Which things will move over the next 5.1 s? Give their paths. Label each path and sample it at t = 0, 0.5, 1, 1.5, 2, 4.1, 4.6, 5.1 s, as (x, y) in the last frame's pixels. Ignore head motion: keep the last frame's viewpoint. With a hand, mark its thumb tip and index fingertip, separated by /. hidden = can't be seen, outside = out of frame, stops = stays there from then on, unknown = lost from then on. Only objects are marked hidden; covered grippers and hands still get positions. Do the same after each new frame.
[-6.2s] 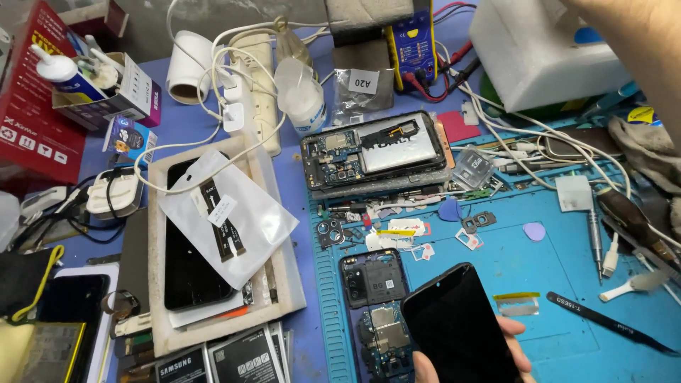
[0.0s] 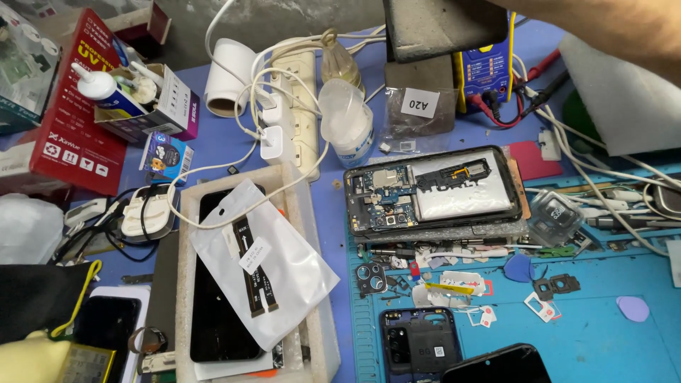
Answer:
black curved tweezers: hidden outside outside outside outside (559, 343) stops

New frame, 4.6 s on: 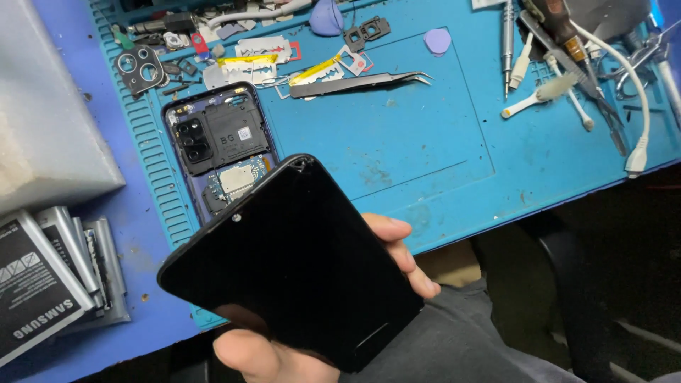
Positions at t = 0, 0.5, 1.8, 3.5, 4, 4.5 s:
black cracked phone screen assembly: (296, 266) (281, 261) (278, 258) (373, 208) (363, 142) (388, 157)
beige cleaning cloth: (580, 69) (560, 162) (506, 142) outside stops
left hand: (232, 337)/(335, 201) (204, 350)/(369, 231) (181, 295)/(372, 214) (291, 172)/(404, 142) (256, 209)/(297, 212) (246, 124)/(254, 106)

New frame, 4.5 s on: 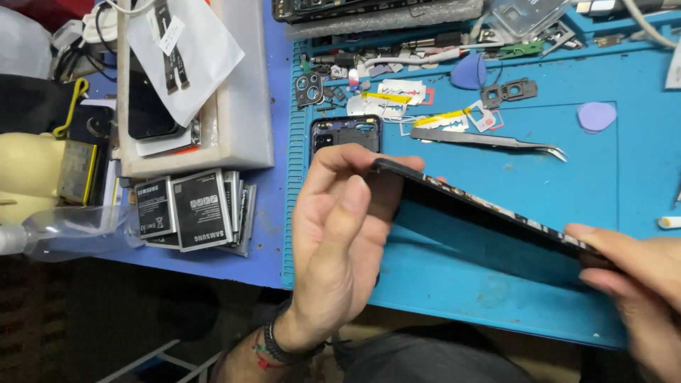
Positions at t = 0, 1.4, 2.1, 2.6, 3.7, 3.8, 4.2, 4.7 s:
black cracked phone screen assembly: (484, 229) (475, 220) (443, 294) (358, 303) (354, 350) (331, 350) (286, 339) (308, 270)
black curved tweezers: (487, 141) (487, 141) (487, 141) (487, 141) (483, 149) (479, 153) (509, 190) (509, 190)
left hand: (357, 185)/(371, 167) (381, 210)/(373, 153) (247, 311)/(368, 293) (177, 311)/(294, 274) (155, 362)/outside (153, 356)/outside (162, 318)/(260, 354) (197, 230)/(268, 209)
right hand: (597, 266)/(578, 230) (581, 251)/(585, 198) (539, 285)/(538, 259) (574, 287)/(578, 236) (496, 171)/(500, 141) (489, 164)/(488, 139) (480, 183)/(478, 154) (446, 143)/(460, 110)

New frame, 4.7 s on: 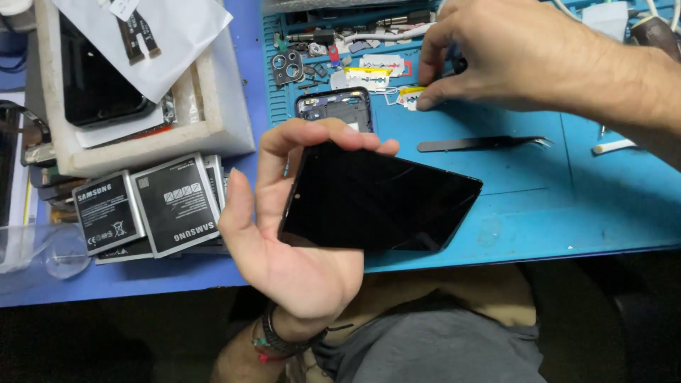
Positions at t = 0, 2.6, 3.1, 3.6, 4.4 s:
black cracked phone screen assembly: (375, 200) (399, 174) (401, 175) (399, 183) (392, 187)
razor blade with yellow tape: (417, 98) hidden hidden (516, 185) (500, 186)
left hand: (236, 179)/(324, 141) (266, 180)/(337, 138) (268, 179)/(337, 139) (255, 194)/(335, 146) (247, 209)/(331, 151)

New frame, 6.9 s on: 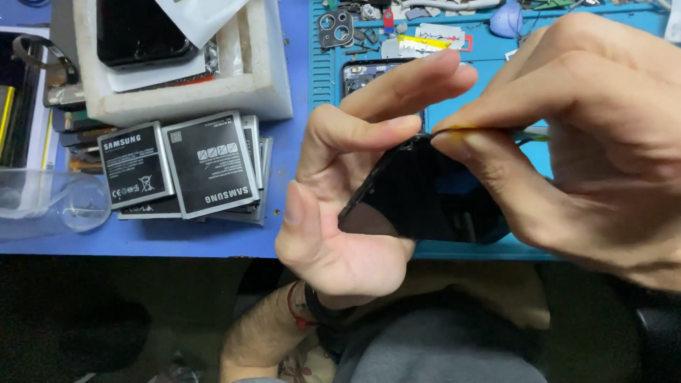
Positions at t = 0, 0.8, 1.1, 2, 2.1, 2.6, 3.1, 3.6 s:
black cracked phone screen assembly: (426, 197) (637, 173) outside (544, 289) (544, 294) (516, 300) (520, 295) (523, 294)
razor blade with yellow tape: hidden outside outside (601, 190) (599, 208) (604, 235) (603, 232) (598, 244)
left hand: (303, 189)/(406, 146) (518, 130)/(587, 30) outside (471, 207)/(594, 240) (471, 209)/(609, 265) (465, 241)/(573, 303) (470, 237)/(572, 301) (474, 233)/(575, 301)

